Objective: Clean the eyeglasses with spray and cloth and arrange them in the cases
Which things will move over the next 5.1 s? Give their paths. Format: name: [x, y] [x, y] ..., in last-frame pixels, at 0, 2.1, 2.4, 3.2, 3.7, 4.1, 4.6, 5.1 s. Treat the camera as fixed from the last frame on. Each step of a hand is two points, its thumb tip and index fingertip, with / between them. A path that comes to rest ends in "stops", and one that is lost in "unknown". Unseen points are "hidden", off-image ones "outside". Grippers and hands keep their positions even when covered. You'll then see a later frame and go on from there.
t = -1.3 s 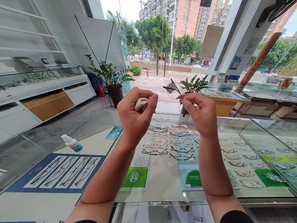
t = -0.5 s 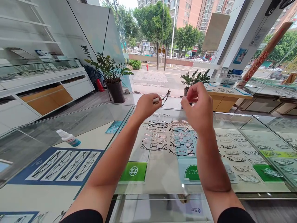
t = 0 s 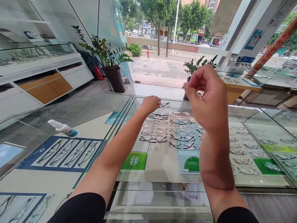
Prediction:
black-framed eyeglasses: [163, 105] [161, 111] [161, 111] hidden hidden hidden hidden hidden
thin metal-rimmed eyeglasses: hidden [165, 101] [168, 90] [173, 115] [173, 137] [170, 142] stops
beige cleaning cloth: hidden hidden [161, 95] [158, 122] [158, 142] stops
left hand: [158, 105]/[158, 107] [162, 105]/[162, 103] [162, 96]/[165, 95] [167, 123]/[171, 119] [172, 143]/[169, 137] [171, 148]/[166, 140] [171, 145]/[167, 142] [170, 145]/[168, 142]
right hand: [186, 85]/[190, 88] [177, 93]/[174, 93] [181, 93]/[178, 92] [175, 119]/[175, 122] [174, 140]/[174, 141] [173, 141]/[172, 142] [189, 135]/[192, 128] [182, 140]/[186, 129]

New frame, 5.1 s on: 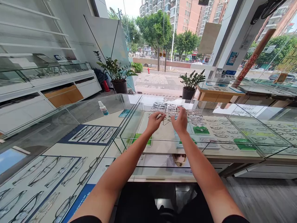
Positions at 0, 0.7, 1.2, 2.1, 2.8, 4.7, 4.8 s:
thin metal-rimmed eyeglasses: [167, 115] [166, 112] [165, 113] [171, 113] [170, 113] [174, 111] [174, 110]
beige cleaning cloth: [159, 116] [154, 113] [157, 115] [159, 128] [159, 130] [155, 129] [155, 129]
small white spray bottle with blue label: [103, 108] [103, 108] [103, 108] [103, 108] [103, 108] [107, 106] [117, 106]
left hand: [166, 115]/[165, 117] [162, 111]/[161, 113] [165, 115]/[164, 115] [165, 121]/[163, 121] [162, 125]/[161, 126] [112, 102]/[115, 107] [115, 96]/[121, 106]
right hand: [174, 115]/[176, 108] [169, 118]/[170, 112] [162, 119]/[161, 115] [171, 114]/[170, 111] stops

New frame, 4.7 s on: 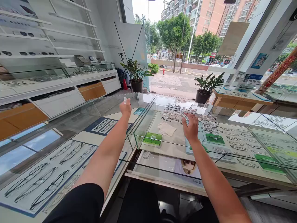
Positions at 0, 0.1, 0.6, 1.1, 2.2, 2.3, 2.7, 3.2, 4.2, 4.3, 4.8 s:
thin metal-rimmed eyeglasses: [188, 114] [188, 113] [188, 115] [176, 130] [179, 123] [178, 123] [179, 123] [179, 123] [182, 124] stops
beige cleaning cloth: [167, 129] [167, 129] [167, 129] [167, 129] [167, 129] [167, 129] [167, 129] [167, 129] [173, 131] [173, 131] [176, 127]
small white spray bottle with blue label: [125, 103] [134, 104] [167, 118] [166, 121] hidden hidden [133, 112] [130, 113] stops
left hand: [129, 99]/[132, 104] [133, 94]/[137, 103] [165, 102]/[166, 118] [167, 110]/[167, 124] unknown
right hand: [184, 118]/[182, 115] [184, 117]/[183, 115] [183, 118]/[180, 116] [176, 124]/[172, 129] [185, 118]/[182, 120] [185, 118]/[182, 120] [185, 118]/[181, 120] [186, 118]/[182, 120] stops

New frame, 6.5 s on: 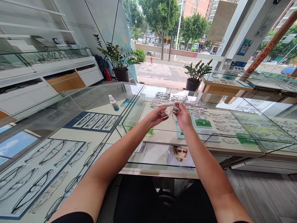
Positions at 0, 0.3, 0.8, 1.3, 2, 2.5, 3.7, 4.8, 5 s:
beige cleaning cloth: [168, 111] [162, 108] [163, 111] [164, 108] [167, 110] [169, 111] [171, 115] stops
left hand: [167, 107]/[165, 108] [161, 105]/[161, 104] [164, 106]/[164, 106] [162, 104]/[166, 105] [167, 105]/[169, 106] [166, 106]/[170, 105] [168, 107]/[174, 112] [174, 114]/[172, 116] [175, 114]/[173, 116]
right hand: [178, 103]/[176, 104] [176, 104]/[173, 106] [174, 106]/[170, 108] [173, 105]/[170, 108] [175, 104]/[172, 106] [174, 104]/[171, 106] stops

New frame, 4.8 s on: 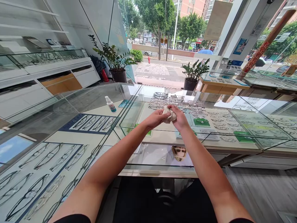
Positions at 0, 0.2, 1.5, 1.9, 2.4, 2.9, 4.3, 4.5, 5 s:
left hand: [171, 114]/[170, 117] [172, 114]/[171, 116] [172, 109]/[168, 112] [171, 111]/[170, 115] [174, 112]/[168, 113] [173, 116]/[170, 116] [171, 109]/[168, 114] [175, 116]/[171, 113] [168, 105]/[168, 111]

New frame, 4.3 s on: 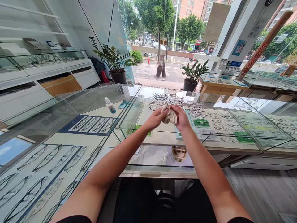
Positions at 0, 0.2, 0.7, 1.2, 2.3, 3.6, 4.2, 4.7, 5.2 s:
thin metal-rimmed eyeglasses: hidden [173, 115] [170, 112] [167, 110] [164, 117] [169, 115] [162, 119] [170, 108] [170, 107]
beige cleaning cloth: [169, 115] [169, 113] [168, 113] [161, 106] [161, 106] [163, 107] [159, 108] [153, 103] [138, 101]
left hand: [171, 110]/[168, 115] [175, 117]/[171, 114] [168, 106]/[168, 112] [155, 96]/[161, 100] [165, 104]/[163, 107] [166, 107]/[166, 107] [161, 100]/[160, 109] [151, 95]/[152, 101] [140, 101]/[137, 101]
right hand: [172, 106]/[173, 107] [172, 106]/[173, 107] [172, 105]/[173, 106] [169, 108]/[168, 110] [163, 113]/[163, 114] [169, 110]/[169, 113] [160, 114]/[161, 115] [175, 104]/[175, 106] [176, 104]/[176, 106]

